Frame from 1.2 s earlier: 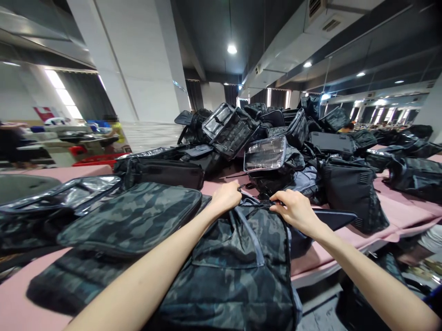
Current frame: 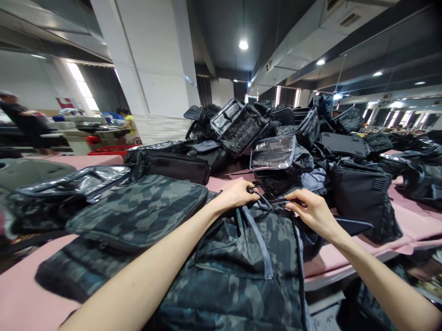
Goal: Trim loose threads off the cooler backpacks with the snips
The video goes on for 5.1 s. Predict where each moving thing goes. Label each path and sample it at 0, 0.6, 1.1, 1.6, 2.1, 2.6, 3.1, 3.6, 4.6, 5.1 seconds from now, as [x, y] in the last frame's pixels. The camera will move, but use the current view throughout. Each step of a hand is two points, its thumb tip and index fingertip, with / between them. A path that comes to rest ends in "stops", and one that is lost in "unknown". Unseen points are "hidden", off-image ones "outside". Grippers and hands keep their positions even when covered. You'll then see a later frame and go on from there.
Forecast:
camouflage cooler backpack: [190, 257] [190, 257] [193, 258] [193, 255] [189, 258] [188, 267] [189, 270] [186, 276] [184, 276] [195, 271]
black thread snips: [285, 200] [276, 206] [279, 207] [281, 210] [288, 211] [277, 199] [281, 238] [294, 228] [284, 225] [287, 232]
left hand: [258, 197]/[256, 198] [259, 198]/[256, 198] [258, 197]/[256, 199] [255, 198]/[257, 197] [241, 251]/[255, 240] [244, 278]/[250, 260] [241, 274]/[252, 259] [237, 272]/[250, 257] [242, 270]/[251, 261] [247, 274]/[251, 266]
right hand: [285, 207]/[283, 205] [279, 208]/[279, 208] [279, 207]/[278, 208] [278, 215]/[278, 215] [288, 214]/[285, 212] [283, 203]/[279, 201] [291, 226]/[280, 225] [296, 231]/[297, 222] [294, 225]/[295, 232] [291, 228]/[291, 227]

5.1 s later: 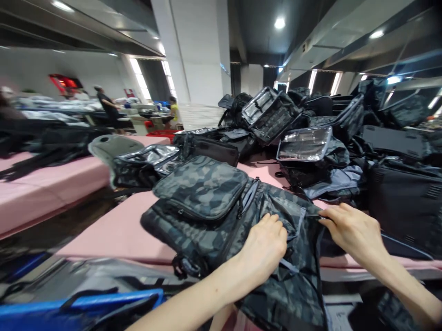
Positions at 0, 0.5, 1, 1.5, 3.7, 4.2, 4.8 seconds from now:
camouflage cooler backpack: [238, 230] [241, 233] [278, 194] [251, 221] [240, 228] [235, 234] [234, 258]
black thread snips: [316, 216] [332, 240] [327, 94] [241, 199] [421, 248] [357, 182] [325, 185]
left hand: [279, 241]/[282, 236] [283, 226]/[283, 228] [222, 124]/[239, 130] [168, 183]/[174, 183] unknown
right hand: [322, 213]/[321, 213] [322, 233]/[328, 222] [342, 57]/[300, 94] [226, 210]/[230, 203] [396, 265]/[402, 272] [344, 186]/[340, 176] [319, 189]/[322, 196]

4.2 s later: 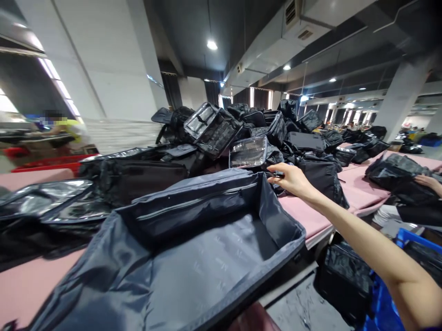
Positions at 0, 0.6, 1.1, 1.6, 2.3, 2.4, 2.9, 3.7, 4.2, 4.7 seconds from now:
camouflage cooler backpack: [183, 253] [184, 276] [186, 273] [185, 270] [186, 271] [186, 272] [189, 271] [215, 257] [206, 266] [200, 278]
black thread snips: [276, 175] [259, 183] [223, 184] [203, 187] [201, 192] [203, 190] [215, 187] [239, 176] [241, 181] [160, 195]
right hand: [269, 180]/[267, 173] [255, 187]/[260, 191] [217, 193]/[223, 196] [209, 186]/[210, 185] [207, 188]/[209, 187] [213, 186]/[212, 185] [223, 184]/[225, 187] [236, 182]/[239, 183] [236, 187]/[238, 187] [167, 197]/[168, 191]

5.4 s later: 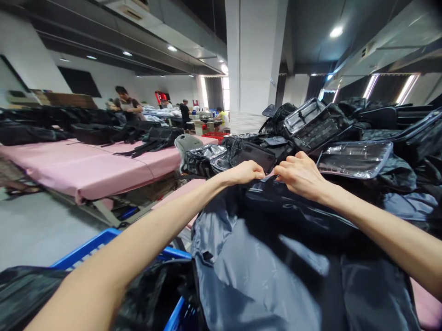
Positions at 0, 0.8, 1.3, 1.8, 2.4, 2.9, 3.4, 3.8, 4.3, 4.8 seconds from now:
camouflage cooler backpack: [290, 257] [301, 290] [298, 294] [290, 282] [295, 300] [296, 289] [294, 290] [295, 265] [303, 266] [302, 267]
black thread snips: [271, 176] [305, 199] [304, 199] [302, 193] [307, 195] [301, 190] [315, 206] [341, 254] [345, 255] [348, 220]
left hand: [264, 178]/[261, 183] [222, 278]/[221, 284] [291, 264]/[306, 259] unknown
right hand: [280, 176]/[281, 177] [298, 204]/[300, 202] [300, 203]/[299, 203] [301, 198]/[301, 199] [302, 198]/[301, 198] [297, 194]/[295, 193] [314, 206]/[306, 202] [347, 234]/[331, 231] [343, 233]/[334, 233] [345, 224]/[338, 211]

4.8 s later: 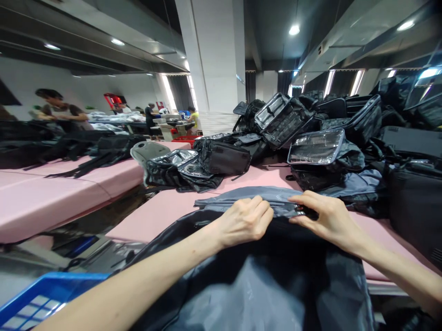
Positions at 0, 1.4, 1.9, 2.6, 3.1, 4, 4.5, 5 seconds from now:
camouflage cooler backpack: [256, 267] [238, 268] [241, 267] [240, 265] [246, 219] [234, 215] [246, 223] [246, 222]
black thread snips: [298, 209] [271, 210] [275, 196] [309, 187] [319, 184] [294, 176] [311, 177] [270, 189]
left hand: [265, 213]/[265, 216] [251, 207]/[255, 211] [228, 201]/[226, 206] [264, 209]/[260, 200] [211, 167]/[204, 176] [210, 173]/[208, 172] [236, 183]/[234, 190] [235, 184]/[232, 192]
right hand: [297, 213]/[289, 202] [269, 211]/[270, 212] [277, 198]/[276, 197] [316, 191]/[314, 182] [311, 203]/[307, 188] [284, 178]/[287, 181] [306, 183]/[311, 170] [278, 188]/[276, 187]

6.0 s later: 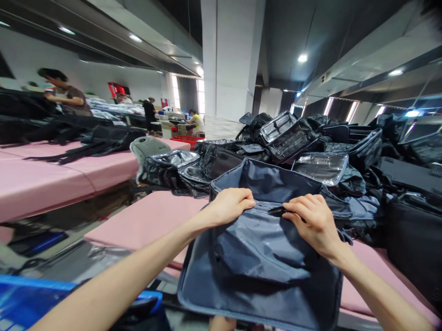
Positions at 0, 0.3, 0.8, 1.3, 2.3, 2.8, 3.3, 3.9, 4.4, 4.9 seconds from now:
camouflage cooler backpack: [264, 244] [264, 244] [269, 242] [273, 245] [281, 234] [281, 229] [279, 227] [277, 239] [273, 237] [279, 239]
black thread snips: [278, 211] [274, 210] [292, 205] [316, 205] [361, 165] [283, 135] [272, 154] [257, 296] [313, 216] [368, 196]
left hand: [253, 201]/[249, 209] [253, 202]/[250, 209] [263, 239]/[269, 224] [280, 297]/[286, 266] [252, 151]/[250, 153] [238, 137]/[251, 150] [236, 142]/[247, 151] [286, 204]/[294, 202] [279, 224]/[286, 222] [258, 187]/[244, 196]
right hand: [287, 211]/[286, 209] [280, 210]/[279, 210] [288, 204]/[287, 203] [317, 212]/[315, 204] [348, 165]/[346, 156] [274, 133]/[273, 135] [278, 154]/[265, 151] [263, 281]/[256, 275] [317, 229]/[310, 229] [365, 187]/[353, 187]

